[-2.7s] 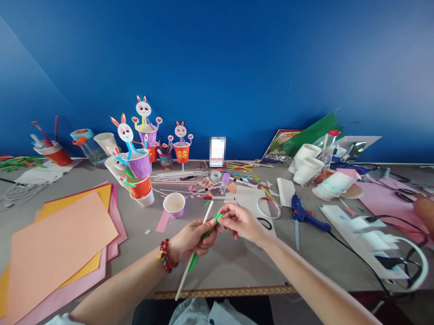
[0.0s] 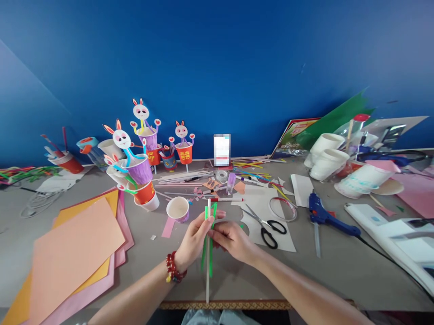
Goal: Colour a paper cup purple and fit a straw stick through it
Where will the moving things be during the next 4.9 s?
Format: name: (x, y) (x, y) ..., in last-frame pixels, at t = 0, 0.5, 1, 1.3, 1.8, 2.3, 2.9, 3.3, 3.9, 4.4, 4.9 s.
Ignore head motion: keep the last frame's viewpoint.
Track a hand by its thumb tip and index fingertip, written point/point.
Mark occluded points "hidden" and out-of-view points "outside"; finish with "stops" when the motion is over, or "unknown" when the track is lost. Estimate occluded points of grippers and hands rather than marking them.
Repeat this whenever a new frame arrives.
bundle of green and white straws: (208, 244) (213, 246) (213, 249) (213, 249) (212, 253) (213, 253) (214, 254) (215, 254) (214, 254) (216, 250) (217, 254)
left hand: (213, 216)/(223, 218) (224, 219)/(227, 231) (224, 218)/(227, 230) (222, 219)/(224, 230) (222, 218)/(225, 231) (222, 221)/(225, 233) (223, 222)/(231, 235) (224, 223)/(229, 239) (224, 219)/(234, 237) (225, 228)/(239, 241) (228, 227)/(240, 236)
right hand: (206, 232)/(215, 247) (228, 212)/(223, 202) (224, 215)/(218, 209) (223, 216)/(217, 207) (223, 215)/(217, 210) (222, 217)/(216, 211) (220, 217)/(214, 219) (220, 217)/(216, 221) (220, 215)/(217, 220) (221, 215)/(217, 220) (221, 216)/(219, 223)

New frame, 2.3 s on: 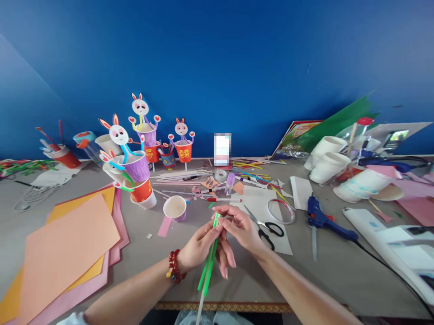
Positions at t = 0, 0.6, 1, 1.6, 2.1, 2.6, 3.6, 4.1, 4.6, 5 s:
bundle of green and white straws: (210, 255) (210, 256) (211, 256) (210, 256) (212, 253) (214, 256) (200, 241) (198, 247) (184, 235) (193, 229)
left hand: (220, 223)/(223, 235) (220, 223)/(229, 237) (222, 225)/(226, 241) (222, 221)/(232, 240) (223, 230)/(237, 244) (226, 229)/(237, 238) (205, 208)/(210, 218) (201, 221)/(207, 238) (184, 201)/(188, 212) (193, 199)/(197, 210)
right hand: (220, 219)/(214, 213) (219, 219)/(212, 220) (219, 219)/(214, 222) (219, 217)/(214, 222) (219, 216)/(215, 221) (219, 217)/(217, 224) (267, 184)/(262, 185) (254, 203)/(253, 207) (230, 158)/(227, 163) (225, 162)/(224, 158)

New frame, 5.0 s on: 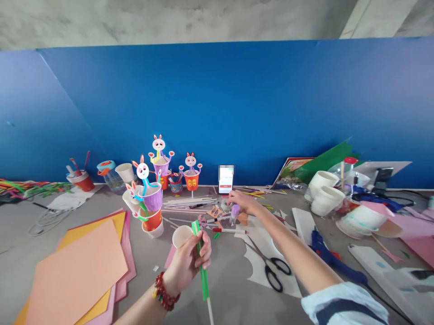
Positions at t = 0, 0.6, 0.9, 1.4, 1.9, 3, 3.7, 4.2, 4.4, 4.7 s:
bundle of green and white straws: (202, 264) (210, 263) (209, 267) (212, 272) (217, 275) (216, 276) (216, 278) (205, 274) (216, 254) (216, 258)
roll of clear tape: (226, 203) (233, 246) (229, 248) (228, 251) (228, 251) (225, 255) (230, 257) (231, 258) (231, 260) (232, 263)
left hand: (202, 232)/(205, 243) (212, 233)/(216, 250) (208, 236)/(214, 250) (211, 237)/(214, 250) (216, 239)/(219, 249) (212, 241)/(213, 251) (218, 249)/(222, 261) (221, 246)/(222, 259) (223, 255)/(221, 261) (219, 259)/(219, 254)
right hand: (229, 193)/(228, 189) (251, 243)/(245, 244) (241, 249)/(237, 252) (234, 240)/(227, 248) (231, 257)/(233, 260) (232, 273)/(229, 262) (228, 271)/(235, 265) (230, 272)/(239, 265) (231, 274)/(239, 265) (229, 275)/(239, 266)

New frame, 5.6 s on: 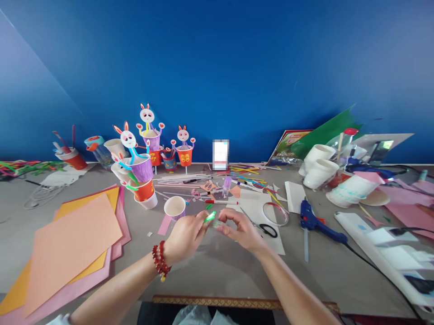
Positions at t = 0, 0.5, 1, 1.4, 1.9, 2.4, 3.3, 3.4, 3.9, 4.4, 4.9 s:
bundle of green and white straws: (205, 221) (203, 221) (198, 224) (200, 250) (204, 255) (203, 254) (203, 256) (203, 257) (203, 255) (202, 257) (198, 263)
roll of clear tape: (218, 223) (217, 223) (215, 227) (226, 223) (227, 220) (225, 225) hidden hidden hidden hidden hidden
left hand: (207, 221)/(207, 224) (206, 221)/(205, 224) (209, 221)/(204, 234) (215, 225)/(219, 240) (219, 231)/(225, 240) (219, 232)/(220, 242) (221, 234)/(220, 246) (221, 234)/(220, 246) (221, 235)/(218, 248) (221, 235)/(220, 249) (219, 242)/(219, 257)
right hand: (216, 225)/(225, 227) (212, 224)/(228, 229) (215, 227)/(219, 231) (225, 222)/(227, 227) (223, 218)/(226, 222) (217, 224)/(223, 229) (218, 227)/(223, 230) (218, 227)/(223, 230) (217, 228)/(218, 226) (218, 226)/(219, 226) (220, 231)/(216, 235)

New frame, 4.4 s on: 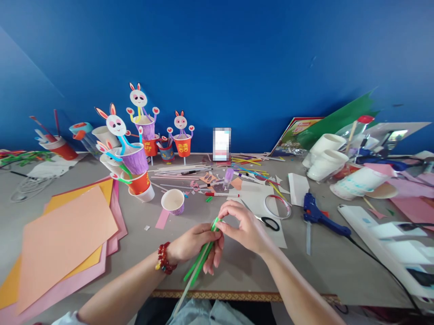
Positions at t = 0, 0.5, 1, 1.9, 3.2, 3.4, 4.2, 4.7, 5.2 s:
bundle of green and white straws: (203, 255) (198, 261) (199, 257) (199, 254) (197, 271) (196, 273) (203, 262) (203, 264) (205, 271)
roll of clear tape: hidden hidden hidden (229, 229) (211, 228) (207, 228) (203, 218) (210, 225) (209, 233)
left hand: (222, 232)/(222, 246) (220, 238)/(220, 254) (223, 239)/(218, 251) (218, 234)/(217, 249) (219, 251)/(215, 270) (219, 251)/(214, 270) (222, 236)/(219, 255) (221, 241)/(220, 261) (226, 246)/(221, 272)
right hand: (220, 222)/(221, 221) (222, 228)/(217, 232) (221, 231)/(220, 230) (227, 213)/(228, 222) (206, 228)/(217, 230) (205, 228)/(214, 229) (200, 221)/(210, 219) (205, 223)/(213, 221) (205, 241)/(215, 233)

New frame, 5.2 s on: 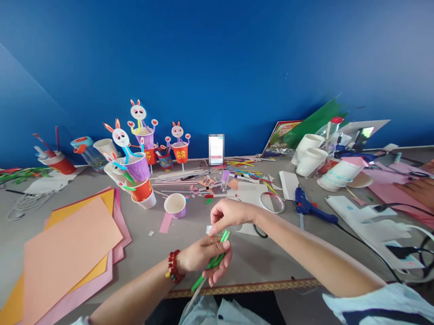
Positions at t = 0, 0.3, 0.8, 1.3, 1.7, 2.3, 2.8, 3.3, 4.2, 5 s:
bundle of green and white straws: (211, 264) (213, 264) (209, 260) (207, 255) (206, 250) (204, 253) (203, 254) (205, 261) (209, 264) (205, 265)
roll of clear tape: (212, 229) (202, 221) (198, 215) (215, 220) (227, 226) (231, 225) (232, 224) (228, 231) (215, 226) (209, 228)
left hand: (228, 239)/(226, 263) (228, 235)/(226, 261) (222, 228)/(224, 253) (215, 223)/(221, 244) (216, 222)/(219, 240) (211, 224)/(216, 244) (211, 225)/(214, 244) (216, 238)/(216, 263) (228, 240)/(220, 269) (224, 237)/(221, 259)
right hand: (209, 236)/(217, 229) (196, 224)/(207, 219) (193, 218)/(203, 216) (223, 228)/(222, 217) (227, 238)/(223, 225) (235, 234)/(229, 222) (236, 235)/(230, 222) (232, 232)/(227, 222) (216, 223)/(212, 216) (215, 228)/(209, 220)

